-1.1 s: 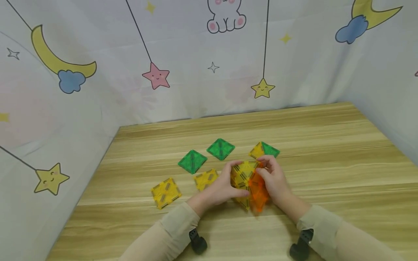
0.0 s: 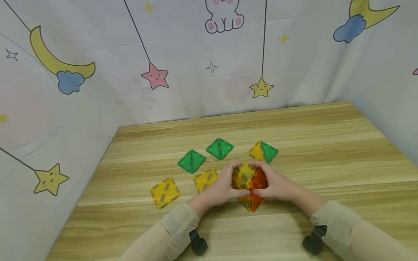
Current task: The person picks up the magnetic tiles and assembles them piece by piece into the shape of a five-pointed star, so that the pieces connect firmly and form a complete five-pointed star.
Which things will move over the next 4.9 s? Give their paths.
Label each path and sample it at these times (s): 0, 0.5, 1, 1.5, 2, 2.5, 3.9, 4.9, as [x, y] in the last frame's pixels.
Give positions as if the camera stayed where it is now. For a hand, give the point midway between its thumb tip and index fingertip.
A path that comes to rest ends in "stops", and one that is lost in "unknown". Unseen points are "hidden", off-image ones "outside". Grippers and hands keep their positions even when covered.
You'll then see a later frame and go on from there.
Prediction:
yellow and orange magnetic tile pentagon: [250, 186] [250, 187] [249, 191] [250, 194] [254, 200] stops
yellow and green magnetic tile pair: [263, 152] [263, 152] [263, 152] [263, 152] [263, 152] [254, 157] [248, 161] [247, 161]
left hand: [242, 175] [241, 176] [241, 181] [241, 184] [237, 173] [233, 162] [238, 160] [238, 154]
right hand: [247, 176] [247, 177] [245, 181] [247, 183] [256, 165] [254, 157] [249, 160] [248, 152]

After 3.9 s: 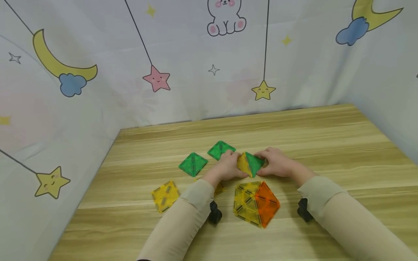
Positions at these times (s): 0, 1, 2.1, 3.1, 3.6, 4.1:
yellow and orange magnetic tile pentagon: [257, 204] [257, 204] [257, 204] [256, 198] [258, 194] [264, 192]
yellow and green magnetic tile pair: [250, 164] [249, 164] [251, 177] [257, 172] [269, 172] [279, 176]
left hand: [240, 163] [240, 157] [240, 170] [231, 165] [220, 169] [209, 179]
right hand: [251, 163] [250, 155] [247, 167] [249, 158] [265, 158] [280, 162]

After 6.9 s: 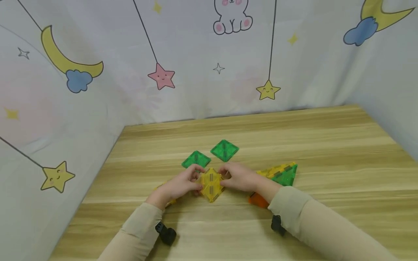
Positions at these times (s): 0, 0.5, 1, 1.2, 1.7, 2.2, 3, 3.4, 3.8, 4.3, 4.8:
yellow and orange magnetic tile pentagon: [259, 200] [259, 200] [259, 200] [259, 200] [259, 200] [277, 190] [281, 181] [281, 180] [285, 175] stops
yellow and green magnetic tile pair: [283, 173] [283, 173] [283, 173] [283, 173] [283, 173] [283, 173] [298, 176] [299, 176] [300, 165] stops
yellow magnetic tile pair: [211, 184] [227, 170] [252, 164] [256, 163] [259, 163] [262, 165] [270, 156] [271, 154] stops
yellow magnetic tile pair: [168, 199] [168, 199] [168, 199] [168, 199] [168, 199] [168, 199] [168, 199] [168, 199] [168, 199] [168, 199] [174, 190]
left hand: [201, 177] [217, 164] [237, 159] [240, 159] [244, 159] [248, 165] [237, 163] [227, 164] [214, 169] [186, 176] [165, 184]
right hand: [215, 176] [231, 159] [249, 152] [253, 151] [255, 152] [257, 159] [262, 164] [259, 163] [236, 170] [222, 179] [223, 179]

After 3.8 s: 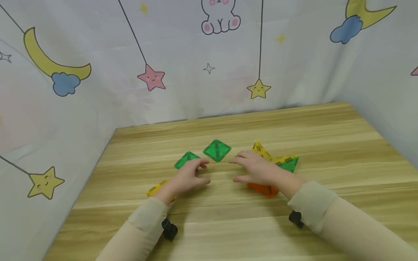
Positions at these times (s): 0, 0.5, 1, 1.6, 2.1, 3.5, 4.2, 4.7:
yellow magnetic tile pair: [157, 190] [157, 190] [162, 194] [173, 195] [202, 195] [216, 182] [229, 168] [239, 170]
left hand: [207, 169] [179, 177] [157, 186] [167, 192] [195, 192] [209, 171] [217, 161] [226, 168]
right hand: [228, 170] [215, 179] [216, 179] [217, 180] [216, 188] [218, 166] [229, 157] [242, 162]

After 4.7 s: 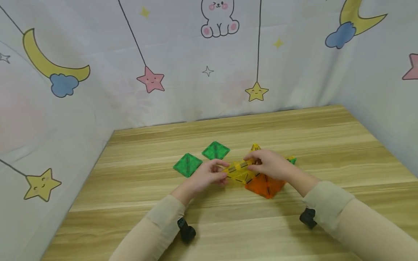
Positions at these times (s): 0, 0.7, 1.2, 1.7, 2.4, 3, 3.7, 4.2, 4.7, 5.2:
yellow and orange magnetic tile pentagon: [263, 183] [269, 182] [270, 180] [270, 178] [269, 181] [271, 176] [272, 172] stops
yellow and green magnetic tile pair: [292, 161] [292, 161] [299, 156] [298, 155] [293, 158] [287, 162] stops
yellow magnetic tile pair: [239, 171] [246, 173] [248, 169] stops
green magnetic tile pair: [216, 151] [216, 151] [216, 151] [218, 151] [219, 160] [221, 178] [221, 191] [218, 193] [220, 191] [226, 187]
left hand: [224, 169] [231, 169] [226, 165] [216, 157] [215, 159] [214, 178] [212, 190] [208, 193] [210, 188] [216, 178]
right hand: [241, 164] [250, 171] [254, 167] [253, 164] [244, 167] [232, 175] [224, 190] [222, 190] [223, 189] [227, 178]

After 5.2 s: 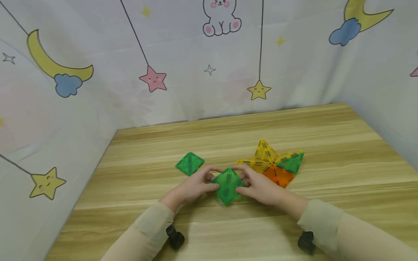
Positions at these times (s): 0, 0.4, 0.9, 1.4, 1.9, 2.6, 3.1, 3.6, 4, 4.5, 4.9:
yellow and orange magnetic tile pentagon: [273, 173] [273, 173] [273, 173] [273, 173] [273, 173] [276, 170] [274, 170] [267, 169] [256, 169] stops
yellow and green magnetic tile pair: [290, 161] [290, 161] [290, 161] [290, 161] [290, 161] [287, 156] [285, 156] [278, 154] [266, 153] stops
yellow magnetic tile pair: [265, 152] [265, 152] [265, 152] [265, 152] [265, 152] [263, 147] [262, 146] [255, 145] [245, 144] stops
yellow magnetic tile pair: [251, 165] [251, 165] [251, 165] [251, 165] [251, 165] [250, 160] [249, 160] [242, 158] [232, 157] stops
green magnetic tile pair: [228, 186] [242, 180] [261, 179] [268, 182] [267, 183] [265, 178] [262, 178] [254, 176] [244, 174] stops
left hand: [218, 177] [229, 174] [246, 174] [253, 177] [254, 177] [257, 178] [254, 179] [246, 177] [236, 176] [213, 168] [191, 161]
right hand: [229, 177] [247, 174] [267, 178] [273, 182] [269, 182] [268, 177] [267, 177] [260, 175] [251, 173] stops

